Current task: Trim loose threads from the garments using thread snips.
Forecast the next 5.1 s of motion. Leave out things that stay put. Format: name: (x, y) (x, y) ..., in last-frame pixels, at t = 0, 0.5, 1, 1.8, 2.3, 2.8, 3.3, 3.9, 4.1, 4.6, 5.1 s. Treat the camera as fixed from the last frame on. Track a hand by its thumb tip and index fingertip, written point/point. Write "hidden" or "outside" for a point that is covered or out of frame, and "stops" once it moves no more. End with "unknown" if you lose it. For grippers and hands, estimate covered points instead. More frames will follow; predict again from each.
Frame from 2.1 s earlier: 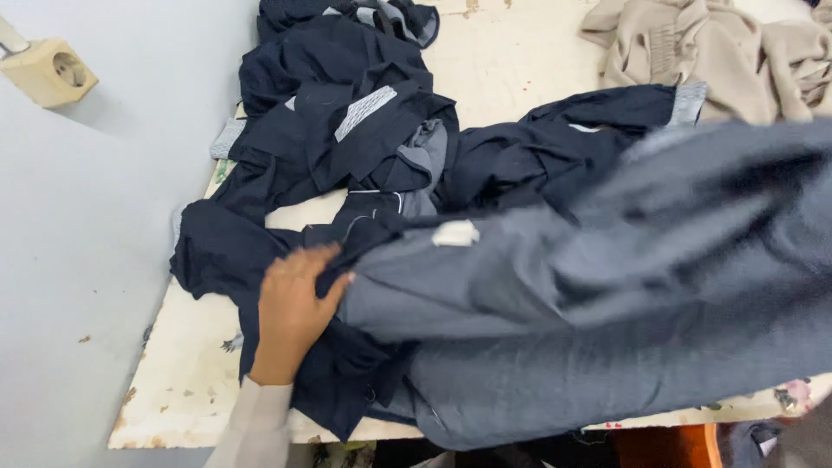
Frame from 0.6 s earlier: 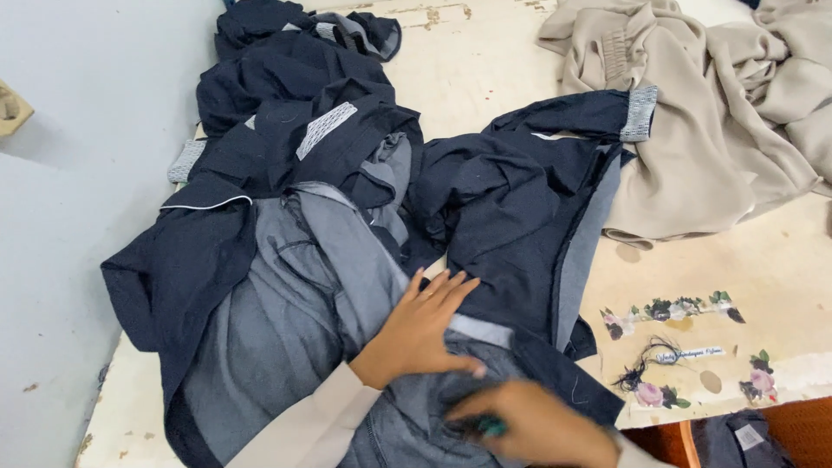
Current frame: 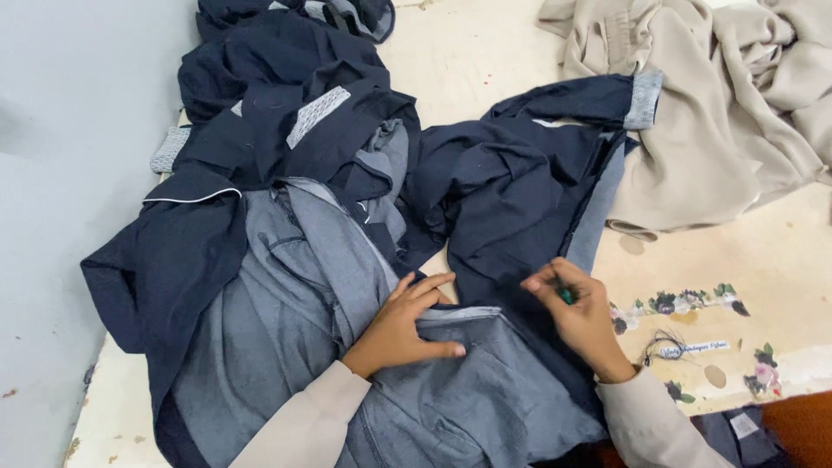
teal thread snips: (563, 291) (596, 263) (502, 306) (528, 300) (498, 317) (612, 271) (504, 311) (561, 310) (591, 298) (698, 306) (474, 311)
left hand: (463, 352)/(453, 310) (429, 307)/(431, 299) (448, 342)/(438, 318) (436, 341)/(433, 291) (429, 344)/(429, 286) (440, 351)/(433, 315) (443, 337)/(437, 306) (437, 330)/(427, 283) (439, 327)/(425, 276) (434, 319)/(415, 271) (438, 327)/(427, 281)
right hand: (523, 288)/(521, 289) (572, 249)/(567, 251) (464, 310)/(458, 289) (491, 298)/(497, 304) (475, 314)/(470, 313) (583, 246)/(573, 278) (470, 310)/(470, 313) (544, 309)/(532, 307) (564, 290)/(559, 302) (675, 282)/(671, 284) (468, 316)/(454, 301)

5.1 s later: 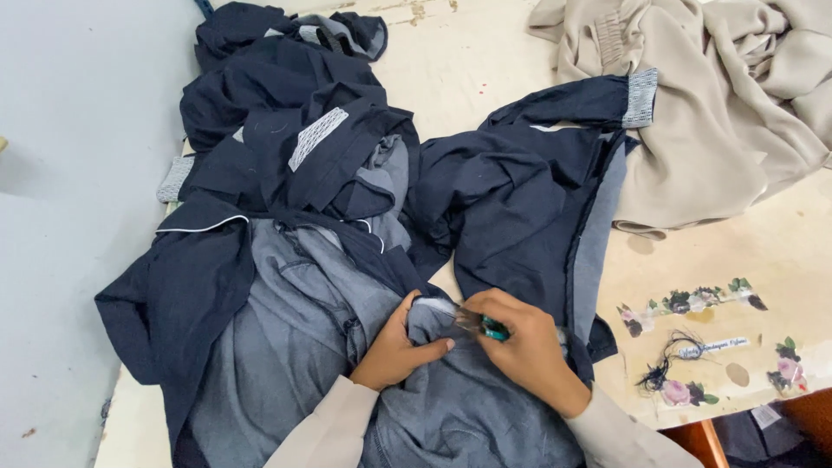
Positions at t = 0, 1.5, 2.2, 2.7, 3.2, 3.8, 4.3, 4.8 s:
navy shirt with grey inside: (331, 348) (331, 345) (352, 357) (424, 322) (439, 335) (374, 297) (358, 287) (352, 291)
teal thread snips: (484, 325) (553, 341) (693, 403) hidden hidden (669, 295) (589, 346) (542, 453)
left hand: (449, 342)/(435, 296) (441, 338)/(418, 289) (482, 323)/(464, 279) (417, 361)/(379, 286) (118, 275)/(131, 302) (375, 270)/(357, 221) (387, 352)/(410, 316) (468, 395)/(494, 384)
right hand: (478, 330)/(464, 316) (540, 334)/(526, 338) (643, 414)/(639, 344) unknown

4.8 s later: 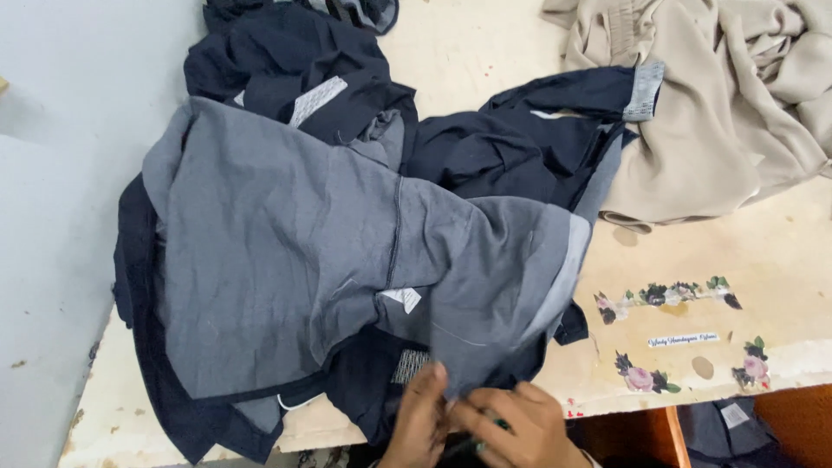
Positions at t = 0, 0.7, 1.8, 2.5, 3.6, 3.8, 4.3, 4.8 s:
navy shirt with grey inside: (331, 260) (325, 266) (356, 274) (346, 273) (342, 275) (342, 275) (344, 275) (345, 268)
teal thread snips: (497, 424) (494, 432) (685, 434) (540, 432) (532, 448) (523, 442) (549, 458) (530, 410)
left hand: (436, 368)/(463, 361) (409, 356)/(417, 321) (483, 398)/(454, 357) (481, 418)/(445, 375) (484, 443)/(405, 383) (485, 445)/(403, 377) (481, 432)/(457, 407) (450, 384)/(401, 402)
right hand: (475, 438)/(459, 411) (453, 422)/(454, 421) (632, 389)/(673, 382) (515, 437)/(520, 410) (506, 446)/(515, 422) (506, 443)/(511, 428) (517, 435)/(512, 415) (498, 412)/(502, 389)

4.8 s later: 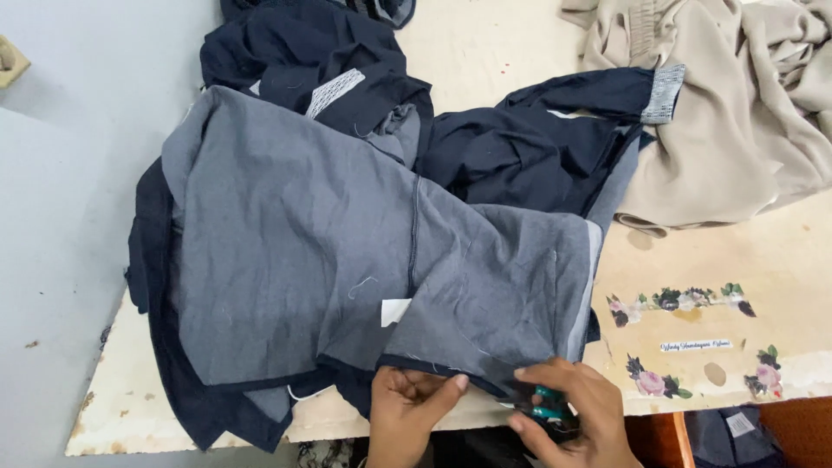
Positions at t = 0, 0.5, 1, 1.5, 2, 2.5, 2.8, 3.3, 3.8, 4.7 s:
teal thread snips: (543, 408) (535, 405) (528, 404) (522, 413) (525, 412) (519, 408) (523, 421) (515, 411) (501, 412) (509, 410)
left hand: (460, 380)/(410, 396) (484, 393)/(449, 416) (478, 400)/(467, 409) (473, 407)/(457, 413) (472, 404)/(456, 412) (474, 407)/(455, 416) (472, 414)/(452, 401) (469, 414)/(453, 396) (470, 416)/(453, 410) (472, 413)/(459, 405)
right hand: (511, 409)/(515, 387) (503, 400)/(508, 376) (504, 399)/(505, 387) (499, 413)/(508, 394) (498, 409)/(501, 397) (498, 411)/(501, 393) (503, 417)/(499, 393) (502, 414)/(507, 387) (491, 416)/(491, 395) (492, 411)/(495, 393)

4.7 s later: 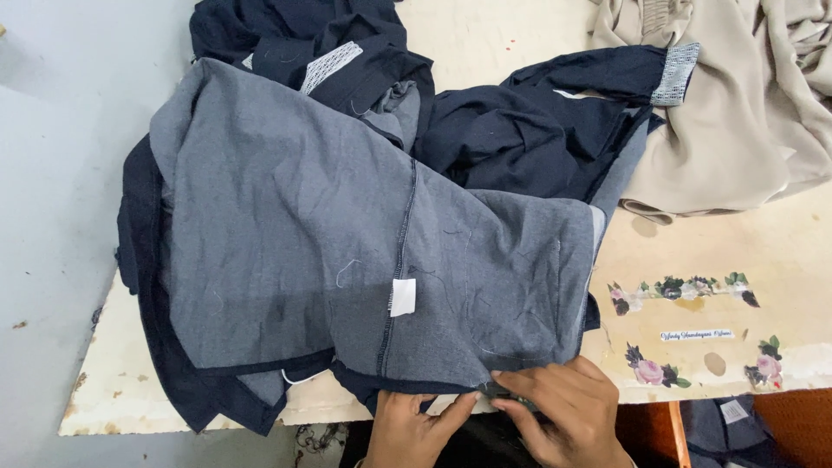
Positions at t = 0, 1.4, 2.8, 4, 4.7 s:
teal thread snips: (512, 396) (540, 322) (523, 384) (572, 325) (709, 295)
left hand: (472, 397)/(459, 389) (420, 370)/(404, 338) (408, 350)/(446, 351) (439, 357)/(428, 324) (384, 339)/(379, 320)
right hand: (494, 397)/(497, 379) (500, 314)/(490, 292) (495, 362)/(486, 343) (534, 315)/(531, 334) (686, 299)/(713, 253)

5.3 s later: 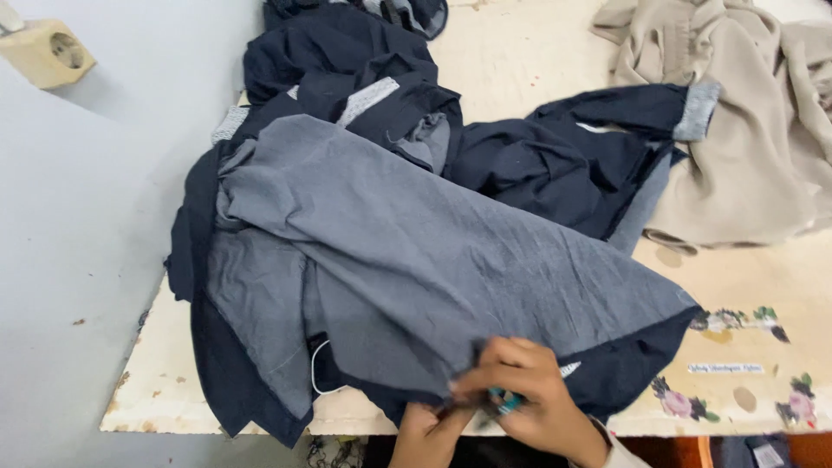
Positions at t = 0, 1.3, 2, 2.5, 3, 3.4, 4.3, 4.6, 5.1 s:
navy shirt with grey inside: (397, 273) (395, 274) (390, 267) (434, 271) (430, 270) (427, 274) (424, 284) stops
teal thread snips: (502, 399) (545, 362) (662, 359) (725, 348) (786, 339) (523, 363) (529, 382) (542, 378) (529, 387)
left hand: (474, 405)/(465, 396) (450, 426)/(411, 410) (339, 350)/(327, 393) (249, 277)/(270, 253) (296, 282)/(309, 263) (472, 399)/(456, 353) (488, 368)/(489, 382) (491, 370)/(456, 400) (488, 383)/(477, 405)
right hand: (480, 390)/(455, 388) (501, 357)/(500, 339) (649, 356)/(634, 322) unknown

